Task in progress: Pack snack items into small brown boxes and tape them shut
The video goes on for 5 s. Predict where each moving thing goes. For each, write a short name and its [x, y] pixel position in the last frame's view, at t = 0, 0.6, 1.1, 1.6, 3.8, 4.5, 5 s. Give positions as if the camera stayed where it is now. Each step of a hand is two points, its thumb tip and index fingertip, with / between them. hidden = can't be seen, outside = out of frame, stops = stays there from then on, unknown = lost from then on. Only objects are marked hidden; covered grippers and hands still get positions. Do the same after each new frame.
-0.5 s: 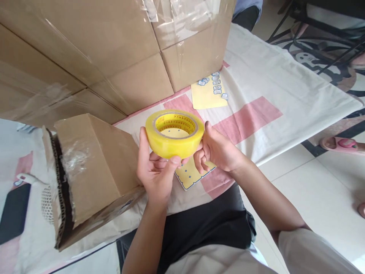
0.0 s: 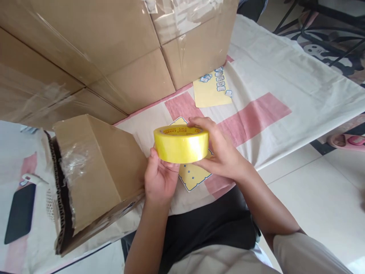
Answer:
yellow tape roll: [181, 143] [192, 157] [192, 158] [194, 158] [208, 190] stops
left hand: [152, 146]/[165, 148] [173, 171]/[175, 159] [173, 167]/[178, 169] [175, 169]/[179, 172] [183, 192]/[184, 197] [180, 190]/[181, 198] [181, 196]/[182, 196]
right hand: [187, 165]/[188, 121] [191, 155]/[196, 134] [191, 158]/[192, 136] [197, 163]/[192, 136] unknown

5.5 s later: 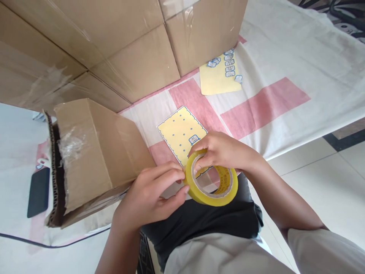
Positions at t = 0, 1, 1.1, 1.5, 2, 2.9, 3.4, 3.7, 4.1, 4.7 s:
yellow tape roll: [212, 178] [211, 179] [211, 179] [206, 177] [204, 185] [206, 202] [207, 211] [210, 229] [213, 248] [224, 221]
strip of clear tape: hidden hidden hidden hidden [171, 173] [176, 205] [181, 208] [172, 219] [170, 227] [145, 245]
left hand: [185, 186]/[188, 184] [182, 189]/[185, 192] [181, 187]/[184, 191] [174, 184]/[182, 184] [161, 174]/[163, 178] [173, 222]/[170, 226] [175, 224]/[173, 233] [156, 227]/[154, 241] [142, 234]/[136, 253] outside

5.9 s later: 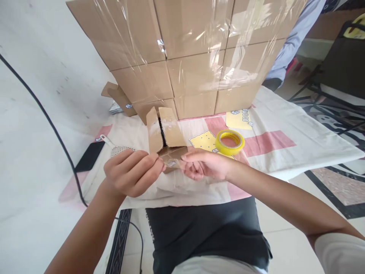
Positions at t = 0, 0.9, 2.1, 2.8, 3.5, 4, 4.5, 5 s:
yellow dotted sticker sheet: [208, 144] [208, 144] [208, 144] [225, 194] [212, 176] [210, 182] [203, 174] [211, 152]
strip of clear tape: [173, 162] [160, 126] stops
small blue and white sticker: [216, 150] [216, 150] [216, 150] [225, 188] [207, 190] [201, 198] [206, 188] [192, 185]
left hand: [162, 160]/[156, 169] [143, 126]/[142, 133] unknown
right hand: [178, 155]/[182, 172] [173, 123]/[178, 124] [228, 168]/[227, 162] [226, 183]/[221, 181] [209, 189]/[207, 190] [208, 193]/[208, 199] [208, 185]/[210, 193] [216, 150]/[218, 137]

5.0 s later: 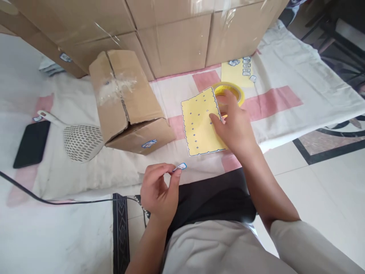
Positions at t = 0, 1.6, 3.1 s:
small brown cardboard box: [129, 103] [334, 14] hidden
yellow dotted sticker sheet: [204, 122] [202, 138] [202, 138]
strip of clear tape: [117, 88] outside hidden
left hand: [177, 171]/[172, 170] [255, 148]/[281, 110] unknown
right hand: [211, 118]/[214, 100] [264, 140]/[317, 93] unknown

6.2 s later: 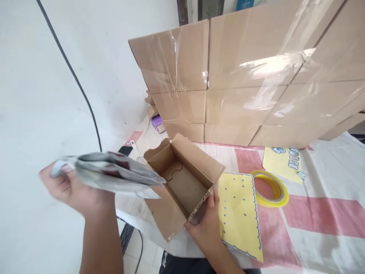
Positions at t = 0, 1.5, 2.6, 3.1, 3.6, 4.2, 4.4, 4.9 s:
yellow tape roll: [269, 188] [269, 188] [265, 189] [268, 187] [262, 194] [254, 204] [254, 204] [258, 233]
small brown cardboard box: [182, 183] [180, 170] [173, 162] [169, 159] stops
right hand: [186, 211]/[209, 187] [207, 186]/[211, 162] [262, 209]/[274, 202] [287, 200]/[283, 200] [292, 224]/[281, 186] [273, 227]/[284, 190] [272, 225]/[284, 192] [270, 255]/[313, 239]

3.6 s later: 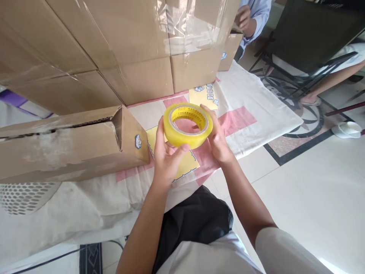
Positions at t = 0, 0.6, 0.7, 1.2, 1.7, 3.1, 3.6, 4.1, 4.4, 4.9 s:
yellow tape roll: [188, 126] [184, 138] [185, 139] [187, 159] [182, 151] [188, 143] [185, 140] [179, 135] [183, 139] [185, 140]
left hand: [190, 144]/[173, 116] [160, 142]/[179, 149] [155, 142]/[179, 152] [179, 170]/[168, 147] [167, 165]/[154, 146] unknown
right hand: [207, 133]/[198, 109] [195, 145]/[197, 108] [195, 144]/[197, 110] [191, 168]/[209, 127] [192, 174]/[211, 128] [200, 153]/[187, 131] [196, 146]/[185, 129] [187, 146]/[180, 151] [191, 144]/[184, 148] [198, 138]/[186, 136]

